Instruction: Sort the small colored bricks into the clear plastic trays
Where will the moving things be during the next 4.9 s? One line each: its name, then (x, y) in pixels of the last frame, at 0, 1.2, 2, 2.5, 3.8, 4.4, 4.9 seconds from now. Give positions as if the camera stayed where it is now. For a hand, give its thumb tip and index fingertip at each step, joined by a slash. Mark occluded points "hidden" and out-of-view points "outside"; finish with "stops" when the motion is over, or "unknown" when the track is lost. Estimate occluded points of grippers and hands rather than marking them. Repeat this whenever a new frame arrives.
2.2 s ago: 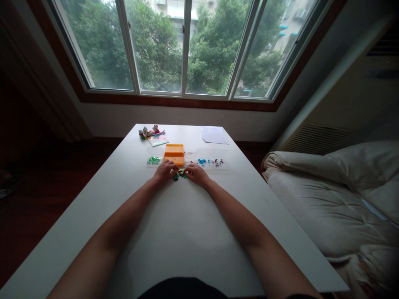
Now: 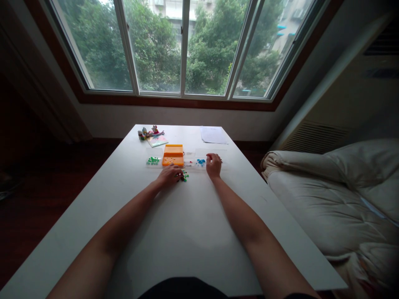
left hand: (182, 176)/(183, 176) (177, 172)/(178, 172) (171, 167)/(174, 168) (169, 168)/(172, 168) (172, 174)/(177, 173) (176, 174)/(178, 173) (179, 175)/(179, 174)
right hand: (210, 157)/(207, 156) (187, 170)/(187, 171) (219, 156)/(218, 155) (188, 175)/(186, 175) (188, 172)/(185, 170) (189, 172)/(185, 172) (187, 173)/(183, 174)

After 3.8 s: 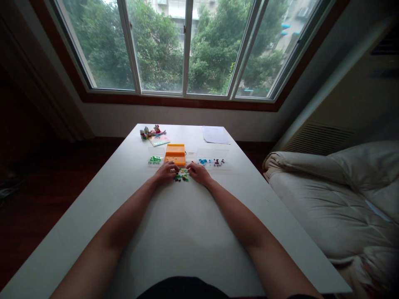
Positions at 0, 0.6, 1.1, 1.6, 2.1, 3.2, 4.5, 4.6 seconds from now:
left hand: (174, 173)/(178, 172) (178, 173)/(179, 172) (181, 175)/(181, 173) (182, 174)/(182, 174) (183, 174)/(182, 174) (179, 170)/(181, 169) (187, 178)/(190, 174) (186, 176)/(190, 174)
right hand: (190, 171)/(187, 170) (190, 172)/(187, 171) (189, 172)/(185, 173) (189, 173)/(186, 173) (186, 175)/(184, 173) (215, 156)/(214, 155) (203, 160)/(202, 161) (203, 161)/(201, 161)

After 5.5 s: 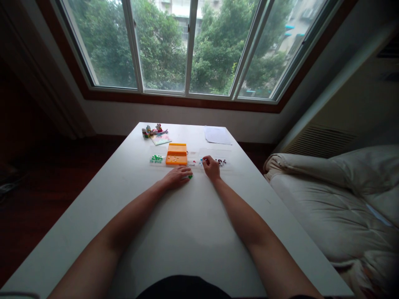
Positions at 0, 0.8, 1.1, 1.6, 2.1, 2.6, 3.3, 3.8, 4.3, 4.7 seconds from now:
pile of small colored bricks: (190, 176) (188, 175) (188, 175) (184, 174) (182, 173) (181, 174) (184, 173) (182, 174) stops
left hand: (189, 180)/(193, 175) (187, 177)/(189, 169) (186, 174)/(188, 170) (179, 169)/(182, 168) (179, 169)/(182, 167) (179, 170)/(180, 170) (183, 176)/(184, 170) (179, 176)/(183, 167) (178, 172)/(180, 166) (172, 169)/(175, 166)
right hand: (204, 160)/(203, 161) (203, 161)/(202, 161) (200, 163)/(198, 163) (191, 173)/(188, 171) (188, 172)/(185, 170) (189, 173)/(187, 173) (190, 171)/(189, 169) (191, 172)/(187, 170) (189, 173)/(187, 171) (188, 178)/(187, 171)

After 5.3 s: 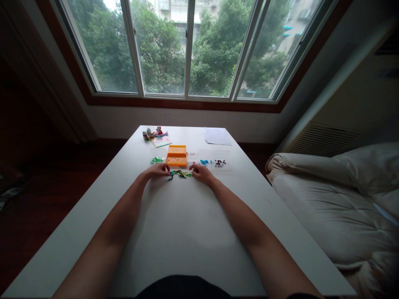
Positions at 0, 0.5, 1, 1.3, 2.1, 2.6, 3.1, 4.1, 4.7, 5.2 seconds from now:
left hand: (170, 175)/(168, 173) (172, 180)/(175, 168) (172, 172)/(173, 171) (170, 178)/(174, 170) (171, 171)/(171, 171) (170, 173)/(172, 172) (171, 172)/(171, 172) (185, 178)/(187, 175) (187, 180)/(188, 180) (184, 180)/(186, 179)

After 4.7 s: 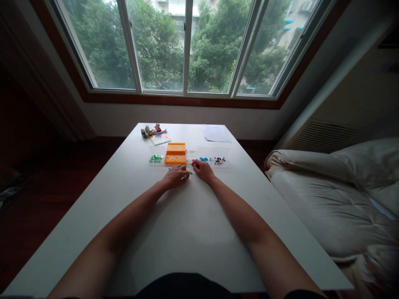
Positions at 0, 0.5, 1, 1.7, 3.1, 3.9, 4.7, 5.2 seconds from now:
left hand: (187, 178)/(188, 178) (183, 178)/(185, 178) (182, 179)/(185, 177) (184, 179)/(187, 178) (185, 175)/(188, 174) (183, 173)/(186, 173) (181, 168)/(184, 168) (166, 160)/(167, 153)

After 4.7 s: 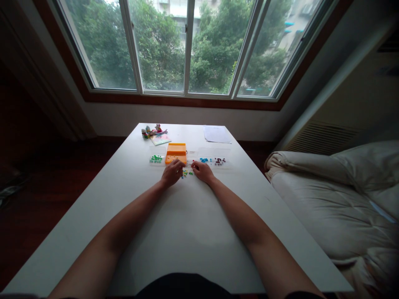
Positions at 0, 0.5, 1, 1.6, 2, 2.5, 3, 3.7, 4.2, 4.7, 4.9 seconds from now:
left hand: (181, 168)/(185, 168) (166, 160)/(168, 153) (168, 162)/(167, 155) (168, 164)/(166, 158) (168, 164)/(166, 158) (168, 164)/(167, 157) (184, 173)/(188, 171) (188, 179)/(194, 175) (188, 178)/(196, 177) (188, 178)/(191, 180) (188, 177)/(192, 178)

